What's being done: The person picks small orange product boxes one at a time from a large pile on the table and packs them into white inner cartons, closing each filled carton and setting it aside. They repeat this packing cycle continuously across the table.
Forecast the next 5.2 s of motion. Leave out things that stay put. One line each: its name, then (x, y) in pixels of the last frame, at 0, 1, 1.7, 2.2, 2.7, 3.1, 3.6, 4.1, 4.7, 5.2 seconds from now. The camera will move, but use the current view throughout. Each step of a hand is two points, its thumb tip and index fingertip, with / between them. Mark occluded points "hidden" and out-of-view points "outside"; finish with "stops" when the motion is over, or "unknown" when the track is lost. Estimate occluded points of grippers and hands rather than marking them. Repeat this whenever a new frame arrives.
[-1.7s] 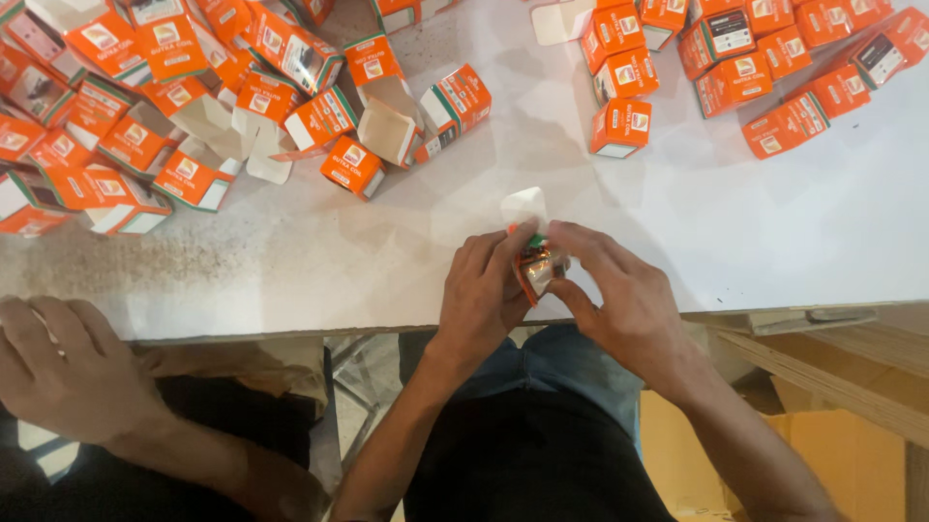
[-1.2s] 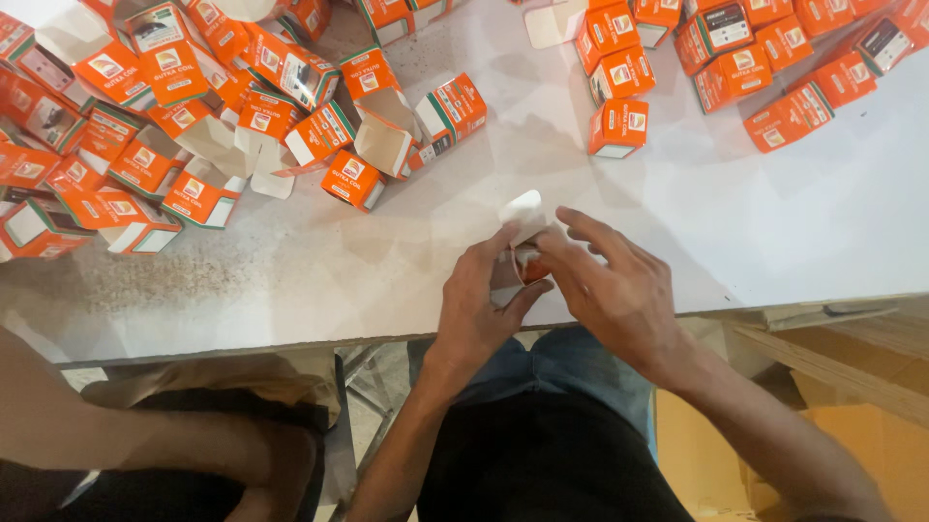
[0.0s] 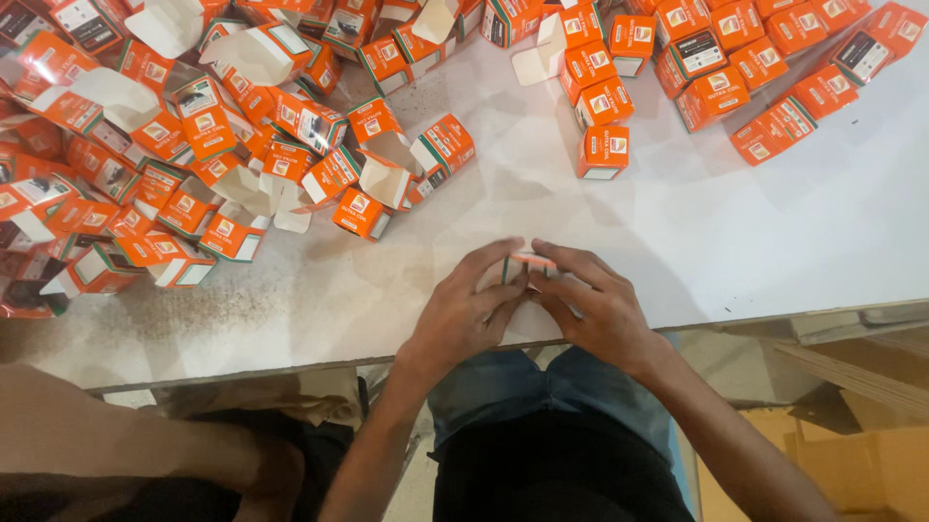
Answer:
orange product carton with black label: (523, 271) (520, 270) (527, 271) (621, 208) (692, 127) stops
orange product carton with black label: (443, 148) (443, 148) (443, 148) (459, 137) (463, 267) (488, 277) (520, 286) (539, 290) stops
orange plastic-wrapped part: hidden hidden hidden hidden hidden (628, 127) (630, 288) (549, 295) (552, 292) (548, 302)
left hand: (522, 297)/(520, 282) (520, 295)/(518, 282) (522, 318)/(522, 298) (465, 156)/(456, 98) (479, 276)/(456, 239) (525, 276)/(494, 289) (540, 304)/(525, 257) (552, 305)/(536, 226) (569, 315)/(558, 244) (563, 325)/(561, 260)
right hand: (543, 296)/(538, 276) (546, 284)/(535, 270) (535, 306)/(529, 283) (610, 237)/(610, 210) outside (604, 124)/(610, 106) (636, 295)/(636, 286) (532, 315)/(547, 258) (564, 289)/(562, 265) (552, 305)/(552, 280)

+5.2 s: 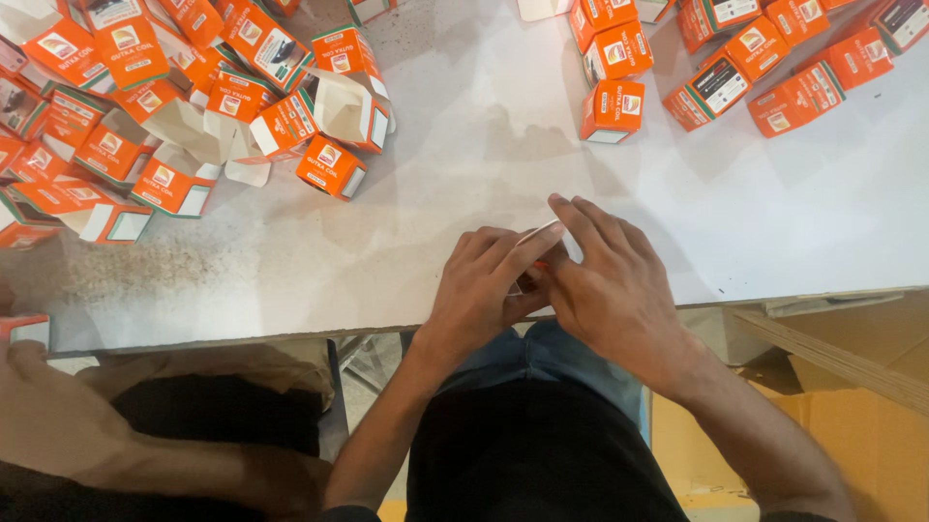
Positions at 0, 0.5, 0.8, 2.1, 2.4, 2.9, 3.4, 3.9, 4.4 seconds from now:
orange product carton with black label: (537, 265) (534, 239) (534, 236) (537, 236) (536, 230) (553, 225) (695, 117) stops
orange plastic-wrapped part: (537, 271) (528, 242) (528, 239) hidden hidden hidden hidden hidden hidden
orange plastic-wrapped part: hidden hidden hidden hidden hidden hidden hidden (576, 28) (516, 256)
left hand: (550, 295)/(556, 228) (533, 270)/(511, 212) (529, 270)/(500, 214) (531, 269)/(531, 231) (525, 261)/(523, 238) (529, 253)/(533, 243) outside (576, 41)/(584, 25) outside
right hand: (540, 275)/(542, 248) (541, 269)/(542, 225) (526, 276)/(542, 225) (545, 251)/(540, 219) (541, 245)/(542, 225) (549, 256)/(549, 235) (611, 164)/(622, 118) (565, 97)/(617, 16) (502, 245)/(504, 245)

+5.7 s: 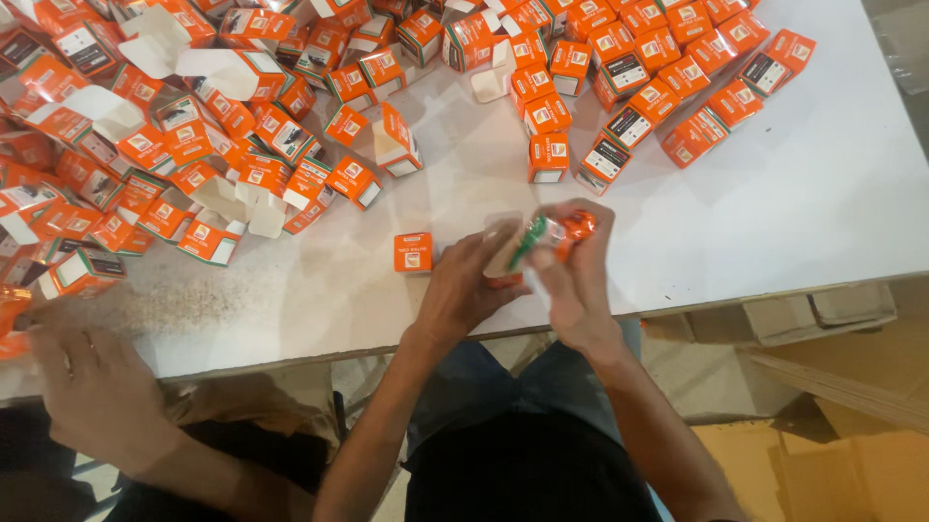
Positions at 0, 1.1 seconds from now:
orange plastic-wrapped part: (559, 232) (502, 264)
right hand: (553, 250)/(561, 228) (511, 269)/(514, 250)

